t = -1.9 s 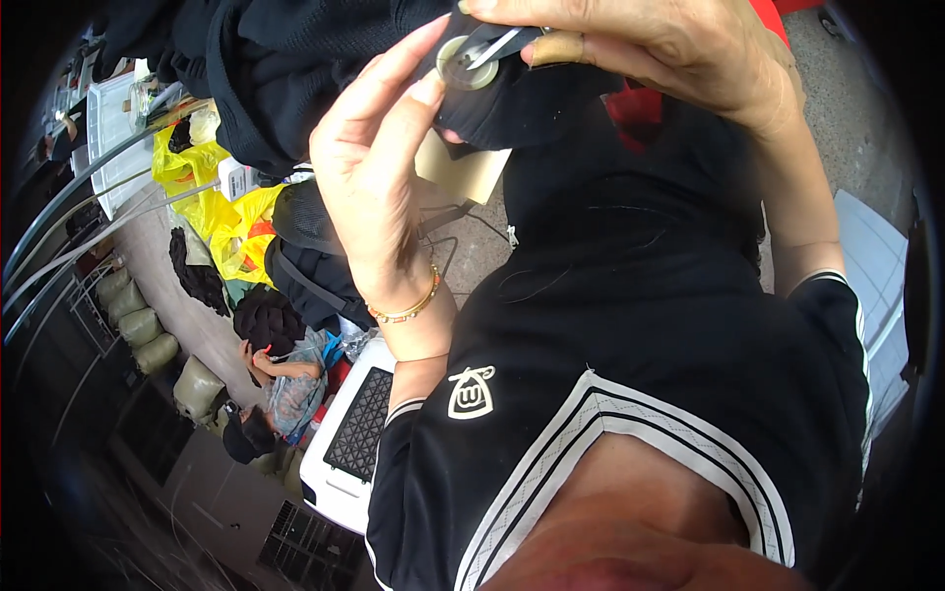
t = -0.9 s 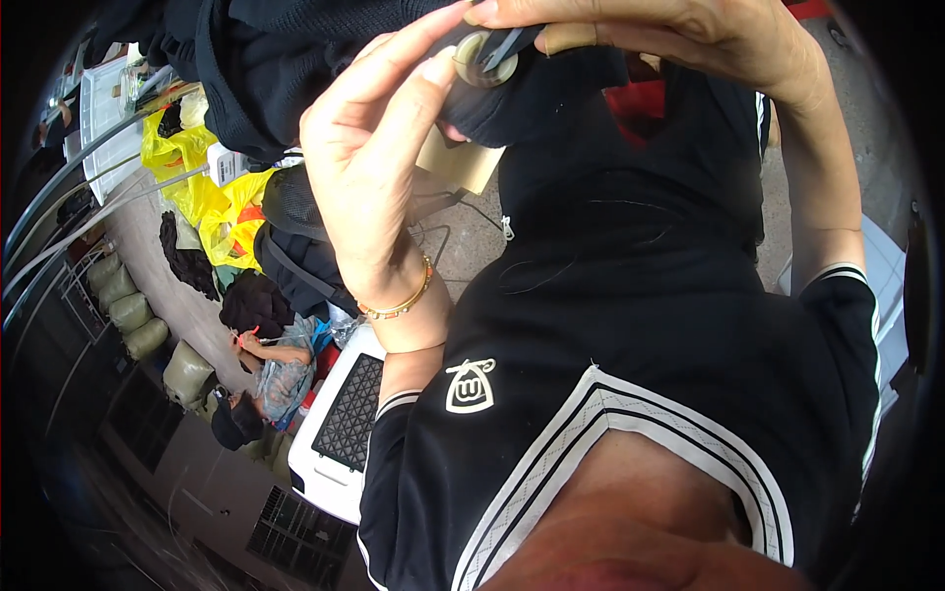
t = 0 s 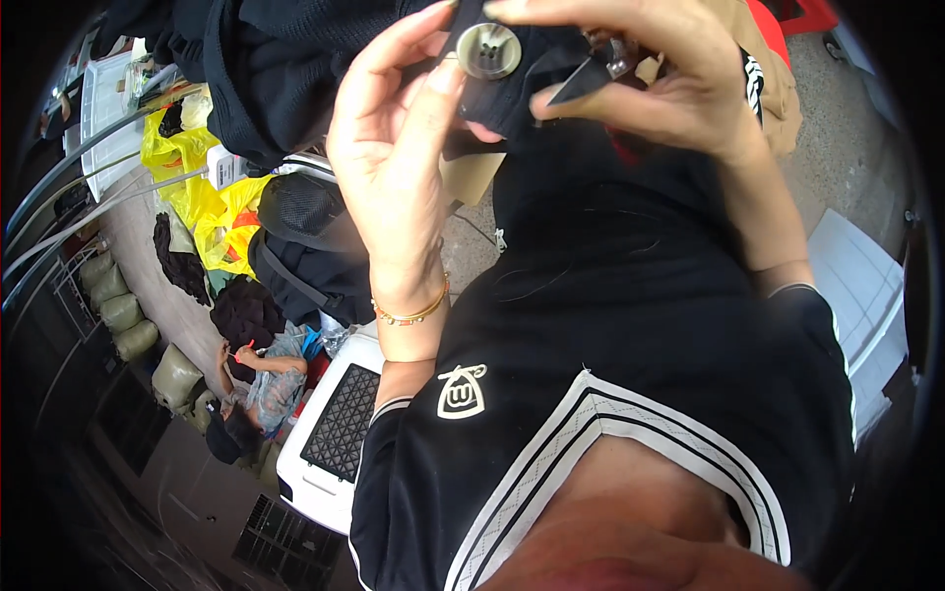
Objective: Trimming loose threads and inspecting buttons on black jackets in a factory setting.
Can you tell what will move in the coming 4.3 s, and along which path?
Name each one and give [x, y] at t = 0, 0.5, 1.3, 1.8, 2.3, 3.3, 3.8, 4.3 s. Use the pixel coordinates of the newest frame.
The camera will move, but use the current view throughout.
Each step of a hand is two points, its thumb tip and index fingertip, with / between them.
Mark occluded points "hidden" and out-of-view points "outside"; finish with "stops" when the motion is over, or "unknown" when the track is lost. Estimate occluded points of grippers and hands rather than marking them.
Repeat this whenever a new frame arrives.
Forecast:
metal thread snips: [598, 68] [574, 65] outside [588, 14] [576, 46] [556, 32] stops
black buttoned knit jacket: [499, 92] [488, 76] [525, 62] [528, 66] [529, 76] [536, 75] [526, 79] [539, 79]
left hand: [434, 66]/[412, 12] [437, 64]/outside [492, 54]/[477, 1] [477, 40]/[478, 9] [475, 47]/[476, 15] [480, 47]/[481, 21] [469, 49]/[470, 23] [484, 50]/[485, 24]
right hand: [556, 99]/outside [546, 44]/[505, 5] [536, 24]/[532, 15] [554, 42]/outside [590, 71]/[566, 1] [583, 53]/outside [589, 69]/[564, 0] [582, 61]/[566, 1]

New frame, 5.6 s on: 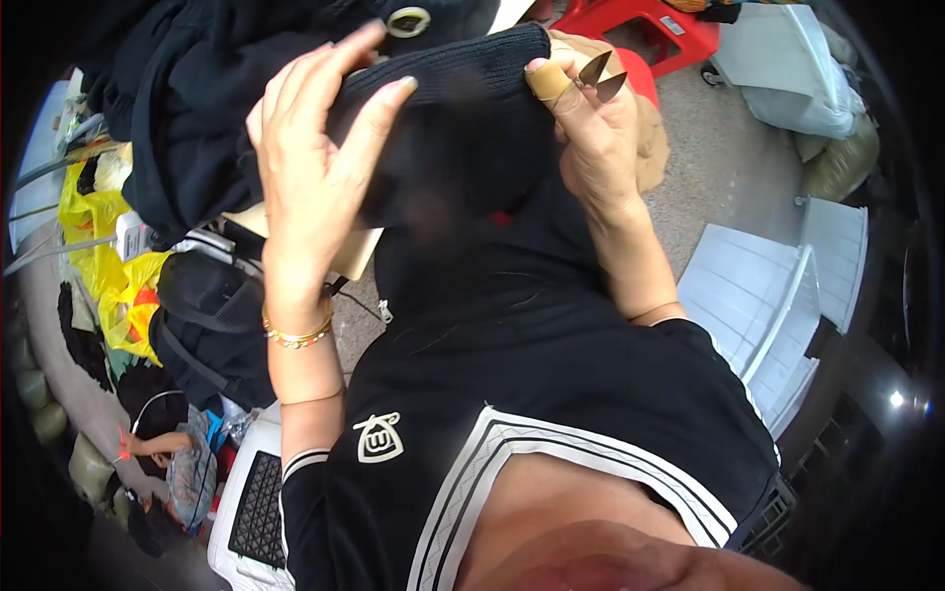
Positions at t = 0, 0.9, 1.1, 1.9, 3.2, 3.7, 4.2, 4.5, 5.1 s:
metal thread snips: [600, 80] [733, 195] [727, 207] hidden hidden [734, 75] [667, 105] hidden hidden
black buttoned knit jacket: [450, 126] [484, 137] [477, 140] [396, 102] [671, 65] [493, 42] outside outside outside
left hand: [405, 95]/[376, 51] [405, 104]/[376, 75] [402, 89]/[379, 79] [304, 144]/[290, 129] [629, 259]/[621, 156] unknown
right hand: [538, 81]/[519, 73] [741, 236]/[696, 211] [728, 251]/[684, 221] [451, 64]/[447, 24] unknown

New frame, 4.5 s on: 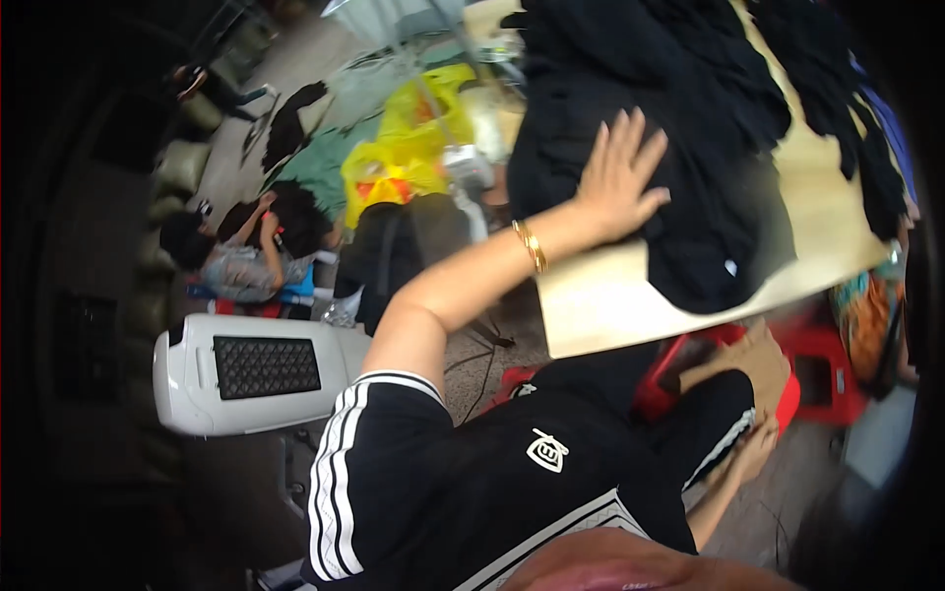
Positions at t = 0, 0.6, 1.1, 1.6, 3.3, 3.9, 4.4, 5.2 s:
black buttoned knit jacket: [672, 163] [672, 163] [672, 163] [672, 163] [672, 163] [702, 136] [798, 78] [706, 240]
left hand: [660, 199]/[657, 136] [628, 278]/[648, 239] [621, 269]/[644, 231] [621, 265]/[643, 228] [662, 202]/[667, 147] [721, 121]/[720, 102] unknown
right hand: [771, 414]/[768, 411] [749, 433]/[759, 432] [752, 423]/[762, 427] [729, 429]/[729, 433] [741, 417]/[745, 409] [739, 439]/[740, 427] [755, 395]/[763, 370] [750, 337]/[760, 291]

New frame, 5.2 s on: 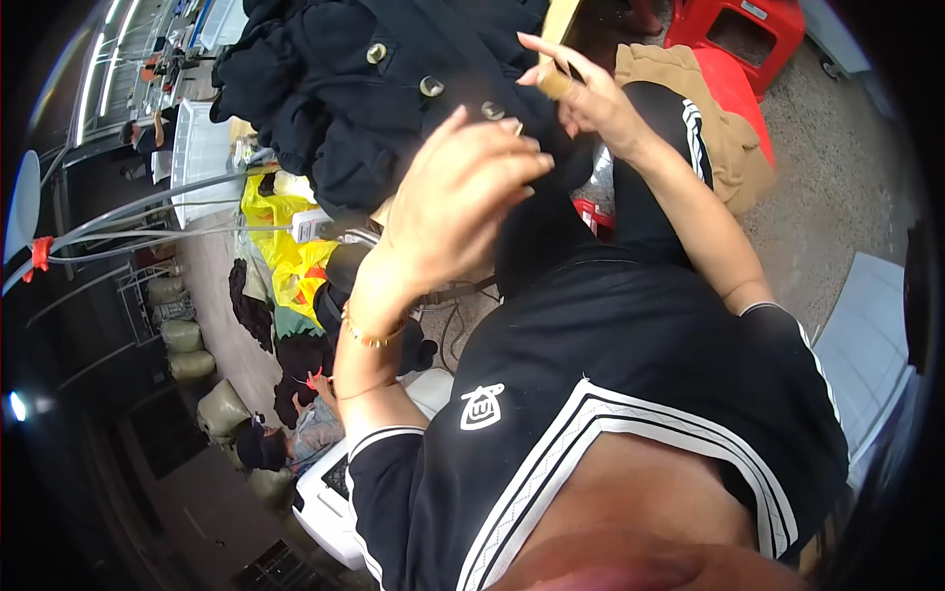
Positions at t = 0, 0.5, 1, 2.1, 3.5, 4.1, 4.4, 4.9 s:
metal thread snips: hidden [541, 84] hidden [423, 190] [438, 188] stops
black buttoned knit jacket: [421, 81] [430, 71] outside [506, 165] [479, 186] [488, 185] stops
left hand: [502, 186]/[524, 156] [386, 32]/[367, 39] unknown
right hand: [537, 82]/[524, 41] [529, 89]/[539, 48] outside [430, 190]/[398, 173] [452, 193]/[416, 169] stops

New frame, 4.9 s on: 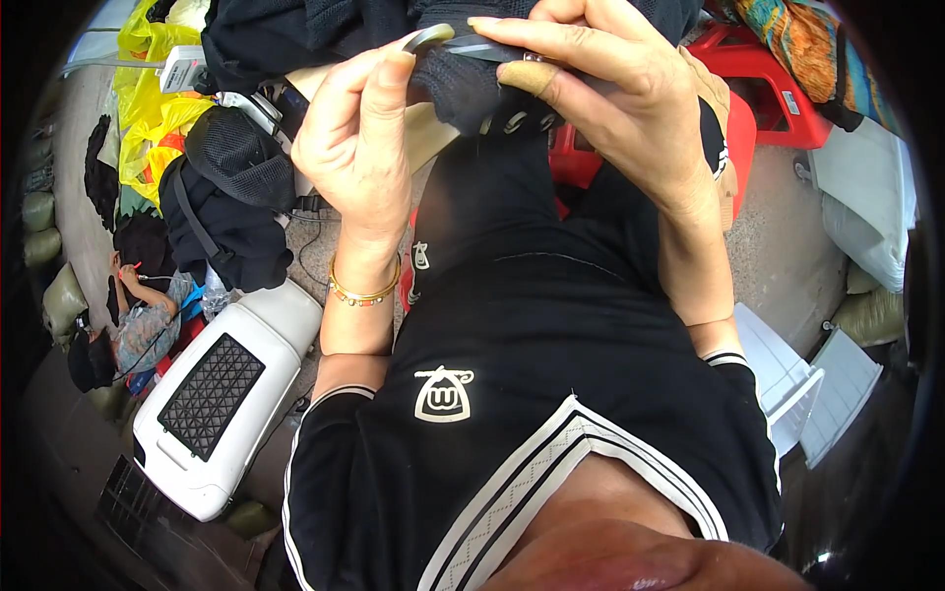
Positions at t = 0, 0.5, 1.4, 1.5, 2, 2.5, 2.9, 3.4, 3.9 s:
metal thread snips: [495, 50] [504, 55] [501, 61] [505, 64] [513, 66] [526, 48] [535, 36] [545, 24] [540, 51]
black buttoned knit jacket: [462, 86] [470, 90] [492, 97] [495, 99] [505, 102] [506, 66] [505, 79] [504, 69] [511, 88]
left hand: [394, 64]/[403, 41] [397, 65]/[411, 45] [438, 62]/[444, 43] [443, 59]/[450, 42] [443, 62]/[452, 45] [420, 4]/outside [420, 89]/[405, 53] [443, 88]/[413, 44] [467, 78]/[431, 12]
right hand: [518, 73]/[488, 7] [525, 78]/[498, 19] [554, 79]/[516, 20] [566, 76]/[530, 23] [550, 57]/[530, 27] outside outside [554, 37]/outside [574, 76]/[562, 25]

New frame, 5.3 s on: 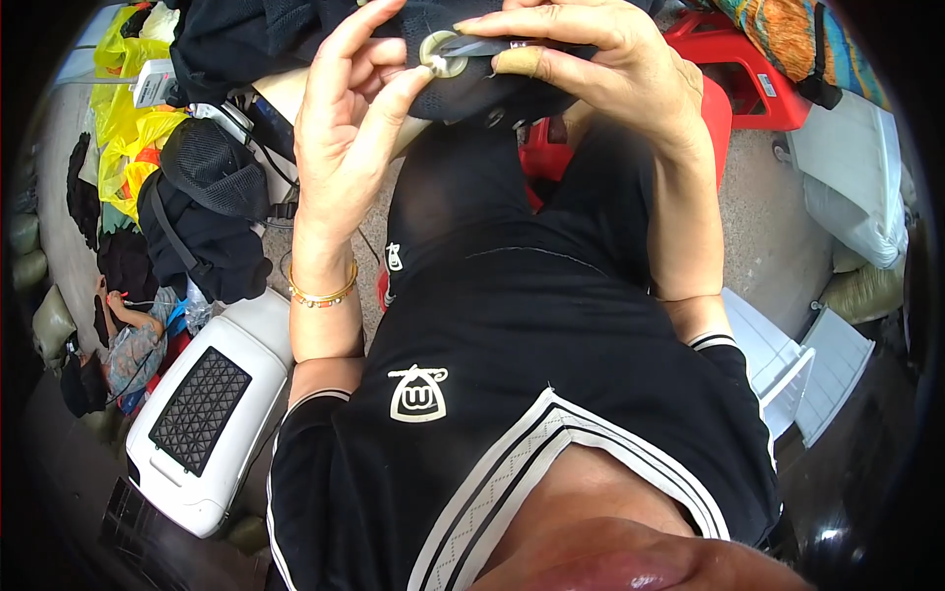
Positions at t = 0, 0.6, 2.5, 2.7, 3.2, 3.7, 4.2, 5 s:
black buttoned knit jacket: [472, 92] [449, 87] [462, 86] [463, 87] [470, 87] [473, 89] [472, 74] [476, 74]
left hand: [415, 79]/[382, 1] [383, 58]/[388, 16] [398, 54]/[407, 38] [396, 55]/[410, 36] [406, 57]/[416, 35] [409, 53]/[414, 33] [375, 43]/[384, 5] [456, 100]/[451, 84]
right hand: [506, 62]/[469, 13] [462, 61]/[452, 5] [499, 72]/[486, 18] [505, 74]/[486, 22] [503, 74]/[488, 22] [510, 78]/[498, 19] [496, 43]/[490, 8] [464, 9]/outside

